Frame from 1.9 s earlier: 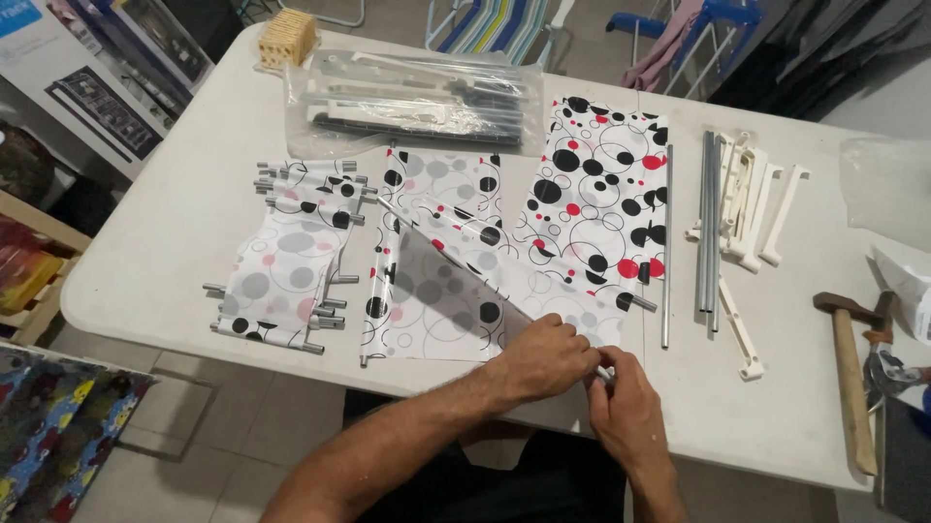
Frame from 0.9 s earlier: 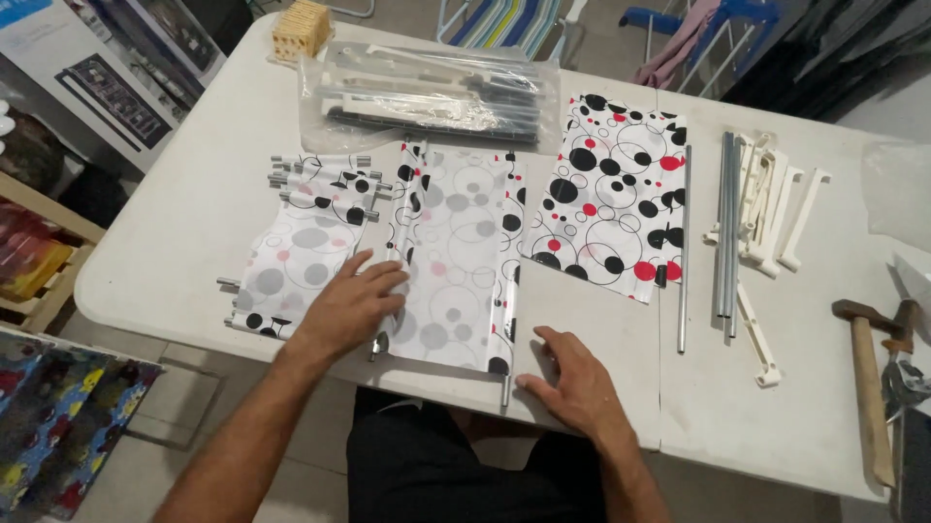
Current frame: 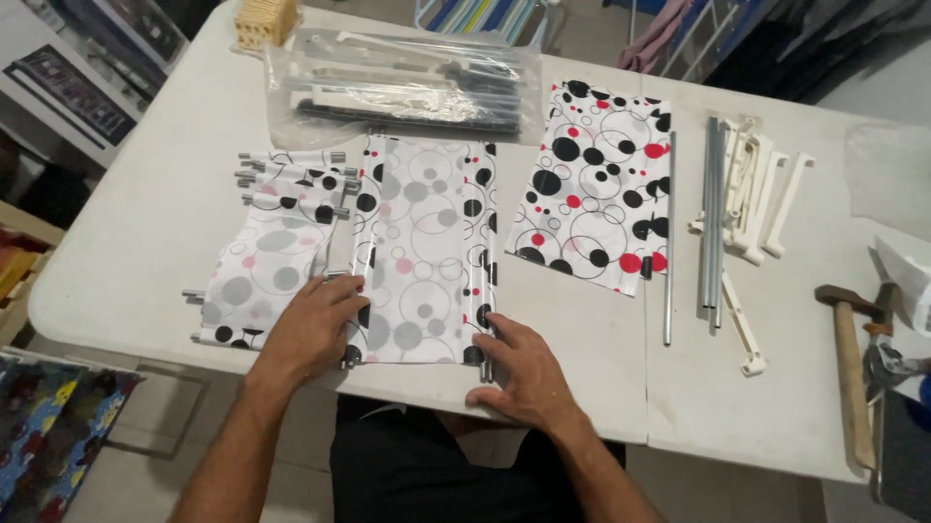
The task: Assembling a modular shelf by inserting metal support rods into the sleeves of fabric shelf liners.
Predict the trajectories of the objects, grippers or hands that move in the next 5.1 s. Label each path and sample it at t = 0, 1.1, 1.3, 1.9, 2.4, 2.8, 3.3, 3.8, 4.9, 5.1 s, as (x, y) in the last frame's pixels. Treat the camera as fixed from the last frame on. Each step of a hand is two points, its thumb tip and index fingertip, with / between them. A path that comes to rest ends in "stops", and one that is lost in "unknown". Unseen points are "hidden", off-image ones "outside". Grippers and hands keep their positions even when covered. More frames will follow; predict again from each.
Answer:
circle-patterned fabric shelf liner: (423, 250) (508, 177) stops
circle-patterned fabric shelf liner: (596, 183) (540, 242) (452, 238) (430, 276) (436, 275) (429, 279) (414, 281) (419, 289) (447, 278) (453, 289)
metal support rod: (671, 238) (671, 238) (677, 232) (680, 237) (662, 276) (647, 388) (647, 381) (657, 381) (683, 372) (646, 352)
left hand: (339, 323)/(365, 303) (462, 295)/(452, 248) (416, 312)/(381, 257) (515, 338)/(542, 339) (530, 324)/(544, 329) (511, 321)/(541, 320) (533, 304)/(540, 315) (536, 304)/(544, 313) (586, 308)/(579, 323) (595, 320)/(593, 333)
right hand: (468, 392)/(483, 331) (633, 327)/(637, 323) (669, 319)/(680, 308) (685, 380)/(679, 357) (723, 406)/(715, 387) (757, 448)/(749, 438) (756, 440)/(753, 432) (768, 435)/(776, 428) (782, 440)/(787, 433) (732, 418)/(736, 405)

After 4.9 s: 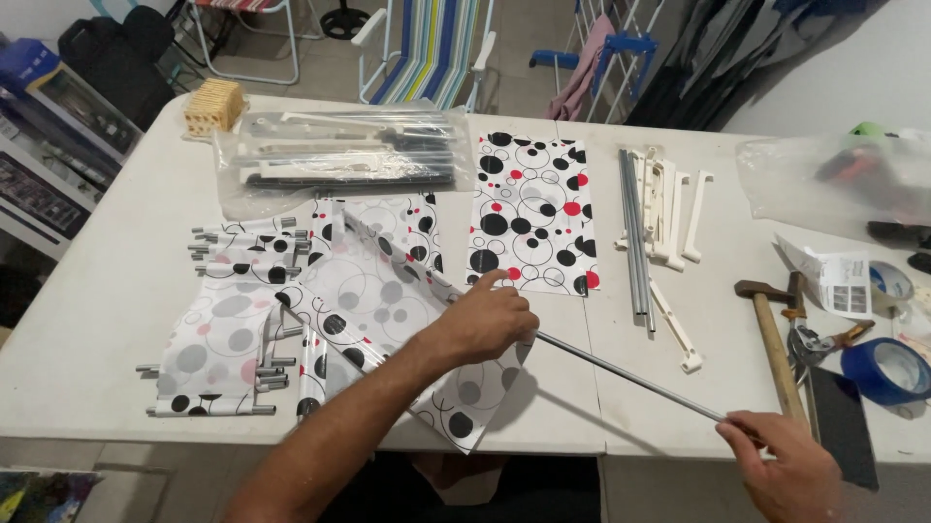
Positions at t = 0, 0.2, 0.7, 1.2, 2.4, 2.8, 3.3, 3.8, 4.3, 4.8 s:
circle-patterned fabric shelf liner: (400, 320) (407, 330) (405, 311) (424, 315) (412, 307) (410, 313) (404, 312) (410, 306) stops
metal support rod: (626, 375) (589, 361) (545, 335) (460, 286) (457, 266) stops
metal support rod: (633, 232) (633, 232) (633, 232) (633, 232) (632, 231) (634, 235) (669, 264) (635, 434) (607, 442) (610, 443)
left hand: (523, 326)/(520, 342) (534, 336)/(534, 349) (535, 328)/(542, 335) (578, 353)/(575, 349) (508, 369)/(518, 356) (485, 407)/(499, 385) (484, 388)/(490, 375) (478, 376)/(484, 377) stops
right hand: (718, 422)/(723, 415) (670, 409)/(674, 397) (621, 381)/(619, 367) (591, 333)/(577, 327) (630, 306)/(642, 295) (664, 292)/(665, 272) (668, 362)/(657, 340) (718, 495)/(710, 498) (693, 514)/(683, 520) (697, 510)/(688, 521)

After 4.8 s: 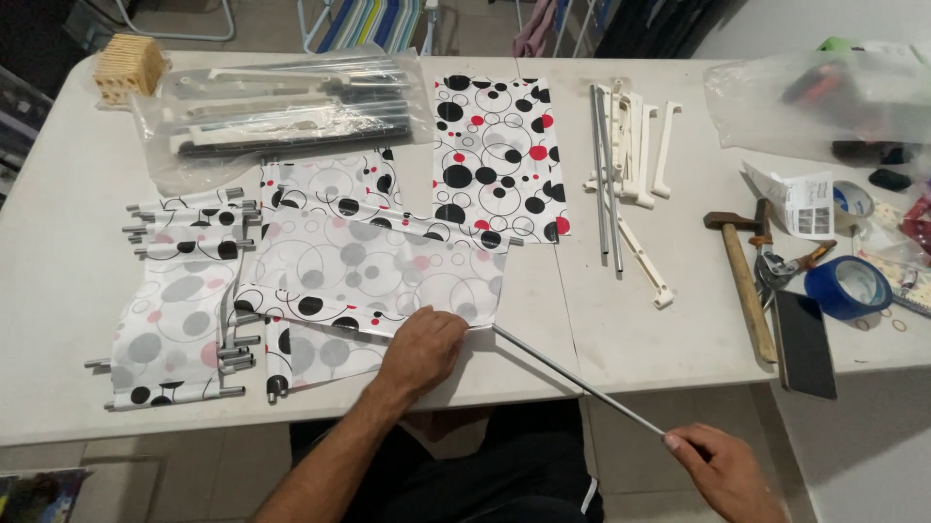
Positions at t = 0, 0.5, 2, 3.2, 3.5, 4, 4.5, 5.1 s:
circle-patterned fabric shelf liner: (372, 269) (379, 269) (419, 292) (387, 268) (315, 263) (304, 183) stops
circle-patterned fabric shelf liner: (499, 158) (499, 158) (499, 158) (499, 158) (499, 158) (499, 158) (494, 161) (494, 217)
metal support rod: (586, 385) (580, 386) (463, 340) (317, 261) hidden hidden hidden hidden
metal support rod: (599, 174) (599, 174) (599, 174) (599, 174) (599, 174) (599, 156) (589, 157) (601, 153)
metal support rod: (611, 180) (611, 180) (611, 180) (611, 180) (611, 180) (605, 159) stops
left hand: (456, 336)/(459, 337) (458, 340)/(464, 339) (517, 366)/(508, 363) (365, 368)/(370, 364) (273, 362)/(278, 357) (463, 291)/(474, 294) (557, 229)/(547, 211) (408, 202)/(422, 194)
right hand: (671, 437)/(663, 448) (675, 435)/(671, 435) (597, 391)/(595, 383) (475, 318)/(483, 308) (439, 296)/(450, 286) (604, 245)/(616, 234) (623, 239)/(627, 231) (634, 241)/(633, 245)

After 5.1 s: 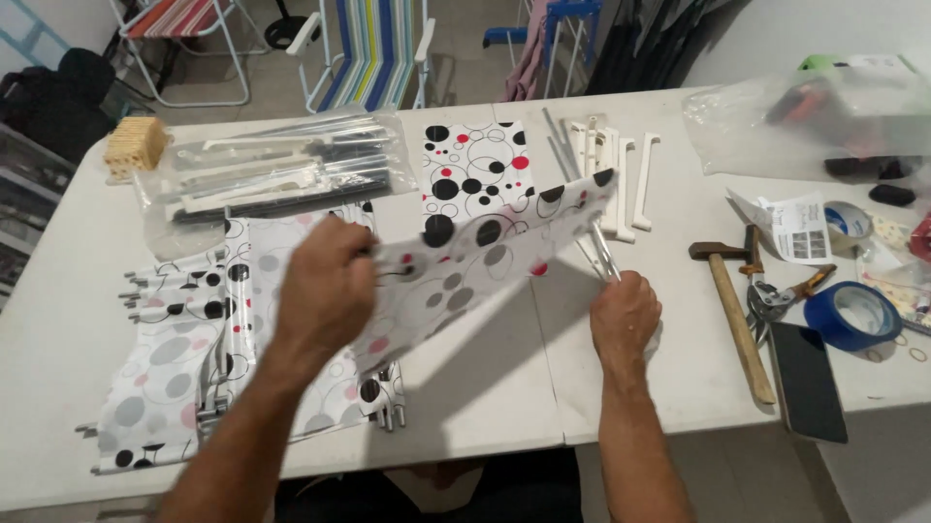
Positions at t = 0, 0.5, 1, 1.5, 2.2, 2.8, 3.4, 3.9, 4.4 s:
circle-patterned fabric shelf liner: (465, 269) (363, 341) (333, 357) (336, 371) (323, 374) (319, 370) (318, 370) (335, 376) (327, 372)
metal support rod: (575, 196) (480, 242) (500, 247) (505, 303) stops
metal support rod: (588, 200) (486, 218) (505, 225) (565, 188) (588, 375) (599, 364) (601, 354) (607, 367) (541, 346)
left hand: (364, 268)/(379, 258) (255, 279)/(274, 273) (447, 324)/(451, 309) (436, 322)/(451, 308) (442, 337)/(451, 335) (430, 344)/(449, 339) (435, 343)/(451, 338) (461, 334)/(460, 344) (433, 326)/(434, 334)
right hand: (616, 281)/(617, 285) (557, 329)/(560, 328) (579, 347)/(580, 342) (584, 340)/(587, 329) (639, 392)/(636, 383) (647, 379)/(649, 367) (642, 367)/(646, 353) (634, 376)/(639, 365) (617, 373)/(619, 347)

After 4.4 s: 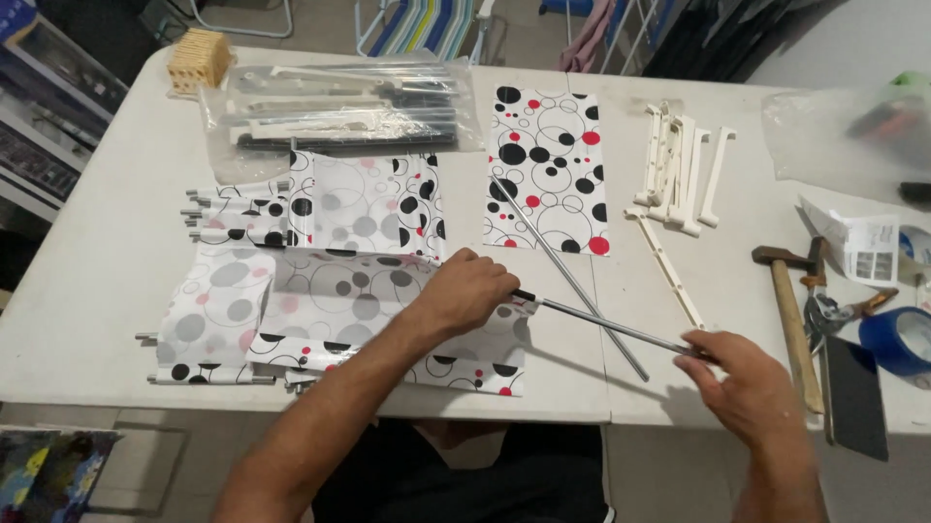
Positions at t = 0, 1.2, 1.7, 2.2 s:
circle-patterned fabric shelf liner: (386, 320) (382, 262) stops
metal support rod: (570, 279) (556, 261) (608, 271) (618, 360)
metal support rod: (611, 325) (412, 206) (420, 210) (420, 210)
left hand: (502, 290)/(501, 298) (500, 255)/(504, 244) (460, 374)/(471, 352) (466, 368)/(466, 355)
right hand: (683, 363)/(685, 338) (601, 317)/(614, 307) (665, 359)/(662, 353) (704, 438)/(696, 428)

